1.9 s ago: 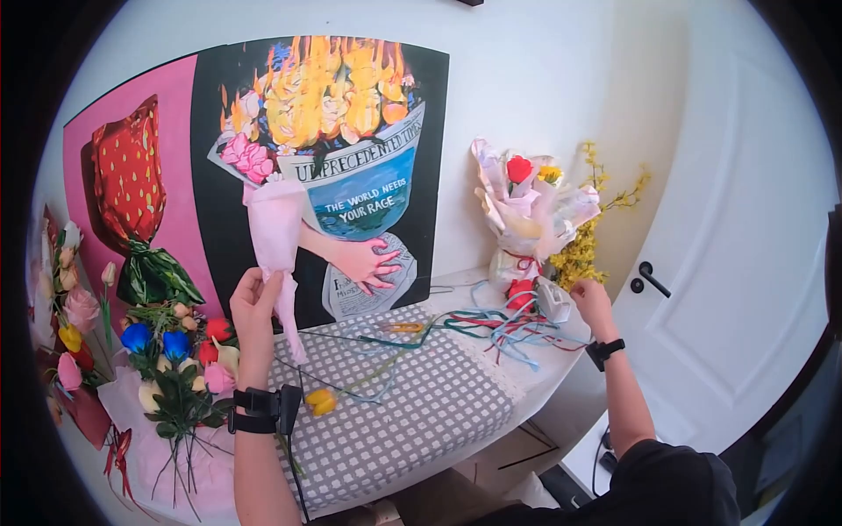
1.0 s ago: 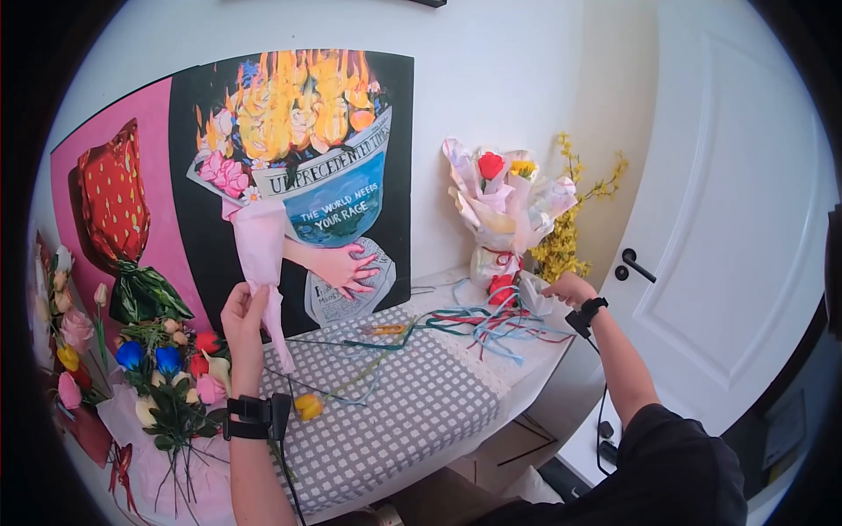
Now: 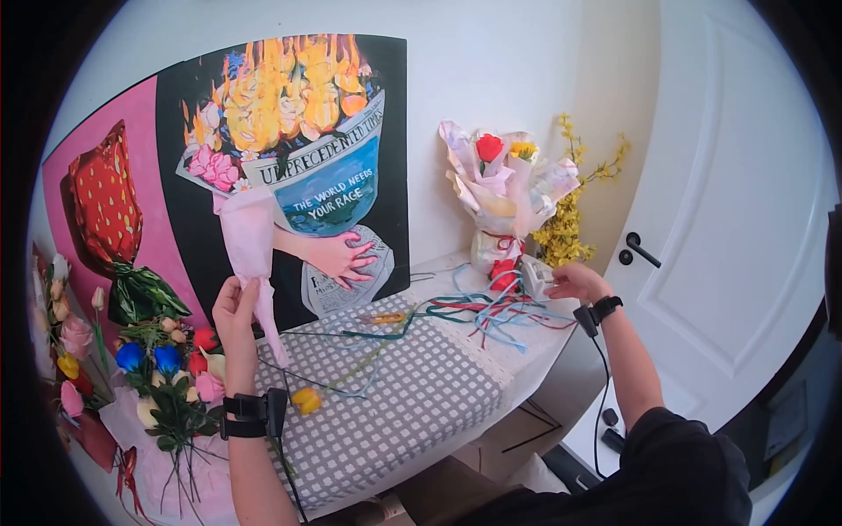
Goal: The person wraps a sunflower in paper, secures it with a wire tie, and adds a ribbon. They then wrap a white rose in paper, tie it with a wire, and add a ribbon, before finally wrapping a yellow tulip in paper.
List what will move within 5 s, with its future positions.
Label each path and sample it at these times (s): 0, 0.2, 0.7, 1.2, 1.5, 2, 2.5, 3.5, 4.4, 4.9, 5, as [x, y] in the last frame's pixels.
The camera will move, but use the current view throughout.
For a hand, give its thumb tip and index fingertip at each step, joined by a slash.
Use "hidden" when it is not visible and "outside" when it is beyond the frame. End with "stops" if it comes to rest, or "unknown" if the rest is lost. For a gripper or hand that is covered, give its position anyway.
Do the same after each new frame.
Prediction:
white rose wrapped in pink paper: [250, 247] [251, 246] [251, 249] [255, 250] [259, 251] [273, 253] [285, 256] [290, 255] [294, 250] [283, 247] [283, 248]
left hand: [252, 279]/[256, 280] [253, 280]/[257, 280] [251, 281]/[256, 278] [256, 281]/[260, 280] [259, 283]/[263, 279] [273, 284]/[275, 286] [284, 288]/[283, 290] [290, 289]/[289, 290] [287, 290]/[293, 282] [272, 284]/[282, 280] [275, 284]/[287, 281]
right hand: [554, 272]/[554, 278] [555, 279]/[552, 286] [554, 290]/[550, 297] [548, 296]/[551, 305] [562, 295]/[561, 302] [382, 327]/[384, 322] [306, 315]/[308, 309] [312, 305]/[321, 305] [312, 301]/[325, 297] [307, 295]/[313, 294] [305, 299]/[310, 298]

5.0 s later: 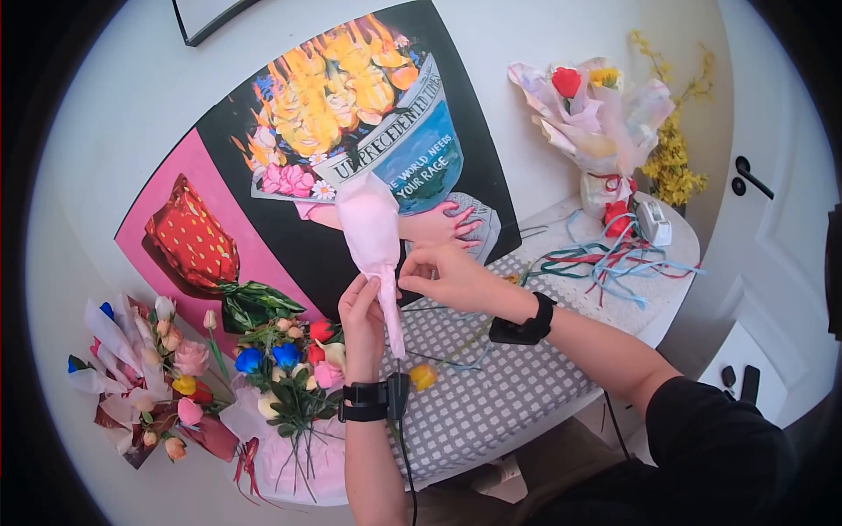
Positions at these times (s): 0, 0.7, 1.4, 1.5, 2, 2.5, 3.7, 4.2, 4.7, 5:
white rose wrapped in pink paper: [372, 238] [383, 239] [400, 233] [406, 219] [433, 183] [435, 183] [391, 176] [434, 178] [464, 176] [465, 182]
dark green ribbon: [477, 306] [477, 306] [477, 306] [477, 306] [477, 306] [477, 306] [437, 282] [375, 267] [445, 298] [428, 299]
left hand: [371, 275]/[384, 268] [378, 276]/[398, 270] [392, 283]/[393, 262] [410, 293]/[411, 272] [422, 291]/[436, 295] [428, 298]/[438, 295] [399, 282]/[405, 281] [425, 294]/[429, 293] stops
right hand: [402, 285]/[408, 282] [400, 286]/[418, 292] [406, 269]/[400, 265] [410, 264]/[402, 260] [428, 233]/[418, 230] [432, 227]/[416, 227] [436, 276]/[433, 271] [422, 253]/[418, 246] [427, 251]/[445, 232] [420, 257]/[420, 258]

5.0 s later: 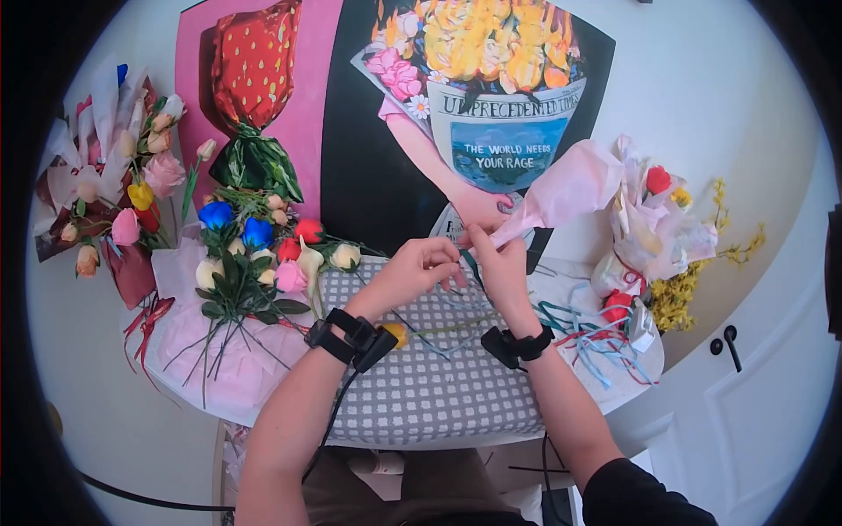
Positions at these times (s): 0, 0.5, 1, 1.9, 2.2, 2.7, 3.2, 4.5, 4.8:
white rose wrapped in pink paper: [559, 193] [510, 183] [505, 183] [505, 182] [464, 155] [438, 128] [443, 136] [524, 193] [536, 195]
dark green ribbon: [474, 267] [443, 248] [431, 247] [456, 243] [442, 229] [446, 220] [455, 218] [556, 206] [566, 208]
left hand: [460, 266]/[458, 267] [444, 241]/[445, 257] [435, 247]/[434, 264] [433, 219]/[424, 254] [406, 198]/[397, 236] [400, 186]/[393, 223] [397, 188]/[404, 214] [452, 232]/[430, 248] [456, 238]/[439, 261]
right hand: [474, 226]/[469, 226] [459, 223]/[449, 248] [458, 233]/[458, 248] [466, 225]/[434, 246] [451, 241]/[443, 254] [461, 245]/[456, 258] [476, 246]/[480, 258] [573, 207]/[556, 234] [590, 206]/[574, 237]

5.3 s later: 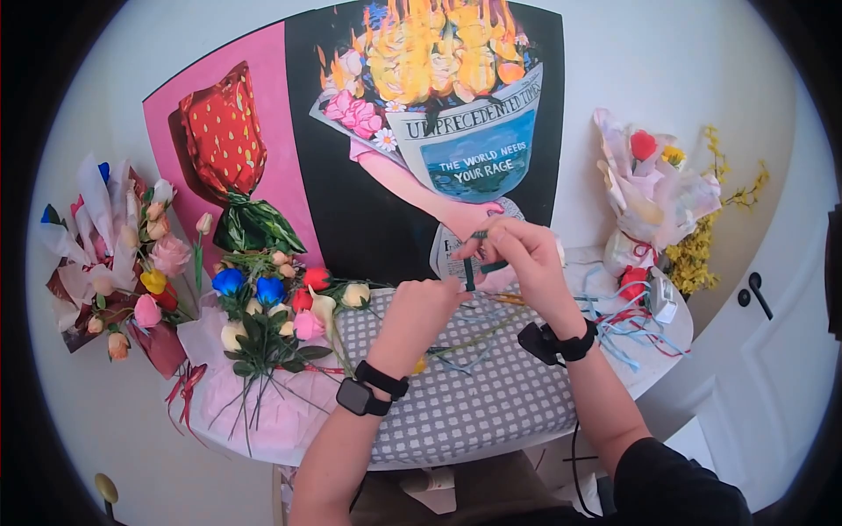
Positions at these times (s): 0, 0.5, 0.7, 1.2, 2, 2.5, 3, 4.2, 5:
white rose wrapped in pink paper: [503, 276] [563, 268] [568, 266] [585, 277] [480, 167] [456, 170] [474, 190] [500, 214] [537, 231]
dark green ribbon: [470, 267] [484, 291] [492, 296] [500, 307] [443, 283] [434, 255] [444, 262] [461, 265] [479, 284]
left hand: [469, 297]/[448, 295] [482, 308]/[463, 306] [488, 309]/[473, 307] [493, 321]/[484, 316] [438, 256]/[437, 280] [423, 243]/[425, 273] [430, 252]/[422, 281] [444, 288]/[442, 286] [473, 299]/[456, 302]
right hand: [489, 236]/[487, 258] [466, 252]/[468, 267] [472, 255]/[472, 269] [478, 253]/[485, 272] [462, 258]/[467, 270] [449, 268]/[443, 278] [464, 271]/[462, 287] [470, 254]/[469, 275] [457, 253]/[453, 277]

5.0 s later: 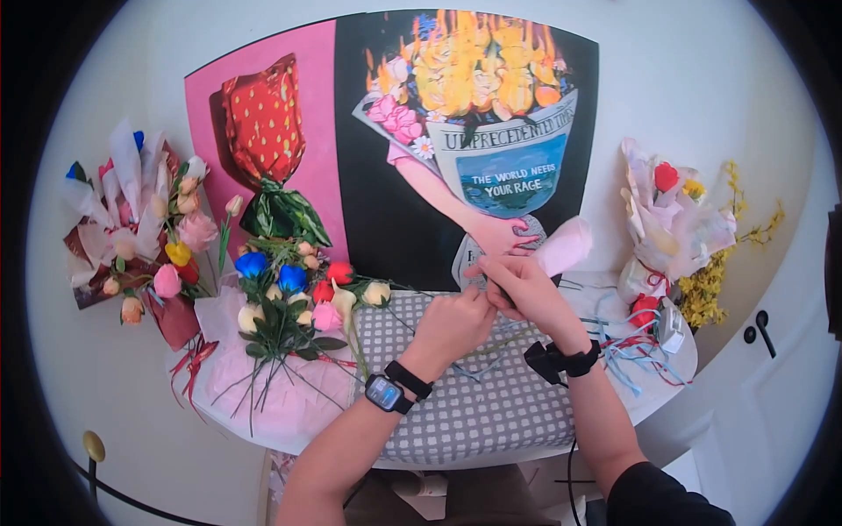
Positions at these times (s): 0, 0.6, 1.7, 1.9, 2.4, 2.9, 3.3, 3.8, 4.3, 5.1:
white rose wrapped in pink paper: [559, 250] [551, 223] [479, 181] [481, 182] [535, 236] [569, 277] [509, 182] [509, 184] [509, 191] [476, 173]
dark green ribbon: [500, 295] [490, 311] [461, 258] [462, 257] [459, 344] [467, 349] [471, 296] [461, 269] [477, 274] [473, 258]
left hand: [492, 308]/[476, 310] [486, 279]/[472, 311] [433, 244]/[432, 275] [433, 244]/[433, 275] [471, 279]/[457, 285] [488, 305]/[480, 305] [449, 247]/[447, 286] [448, 248]/[442, 284] [451, 249]/[437, 283] [427, 237]/[422, 271]
right hand: [483, 262]/[477, 284] [537, 271]/[541, 277] [483, 266]/[480, 268] [483, 269]/[481, 271] [489, 266]/[484, 276] [484, 266]/[488, 270] [498, 276]/[503, 279] [470, 276]/[472, 272] [492, 260]/[481, 274] [494, 263]/[483, 271]

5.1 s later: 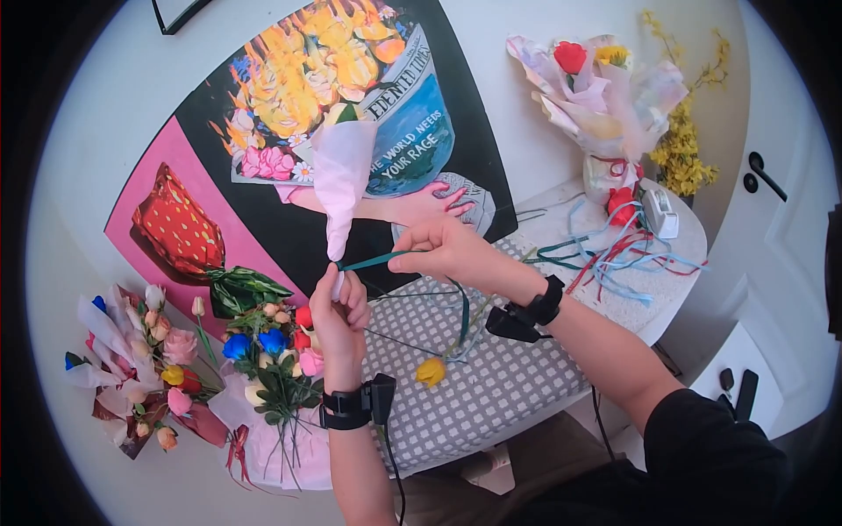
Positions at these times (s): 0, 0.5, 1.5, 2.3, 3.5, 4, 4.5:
white rose wrapped in pink paper: [342, 176] [439, 185] [432, 192] [471, 197] [353, 174] [415, 174] [413, 194]
dark green ribbon: [379, 260] [433, 294] [412, 279] [408, 271] [378, 266] [424, 239] [397, 272]
left hand: [329, 264]/[341, 297] [378, 277]/[375, 314] [393, 275]/[401, 300] [430, 296]/[418, 304] [328, 270]/[354, 274] [371, 273]/[400, 270] [374, 269]/[393, 280]
right hand: [395, 258]/[394, 269] [403, 235]/[398, 238] [415, 246]/[426, 245] [413, 261]/[423, 277] [407, 241]/[412, 257] [433, 223]/[418, 226] [437, 227]/[436, 229]

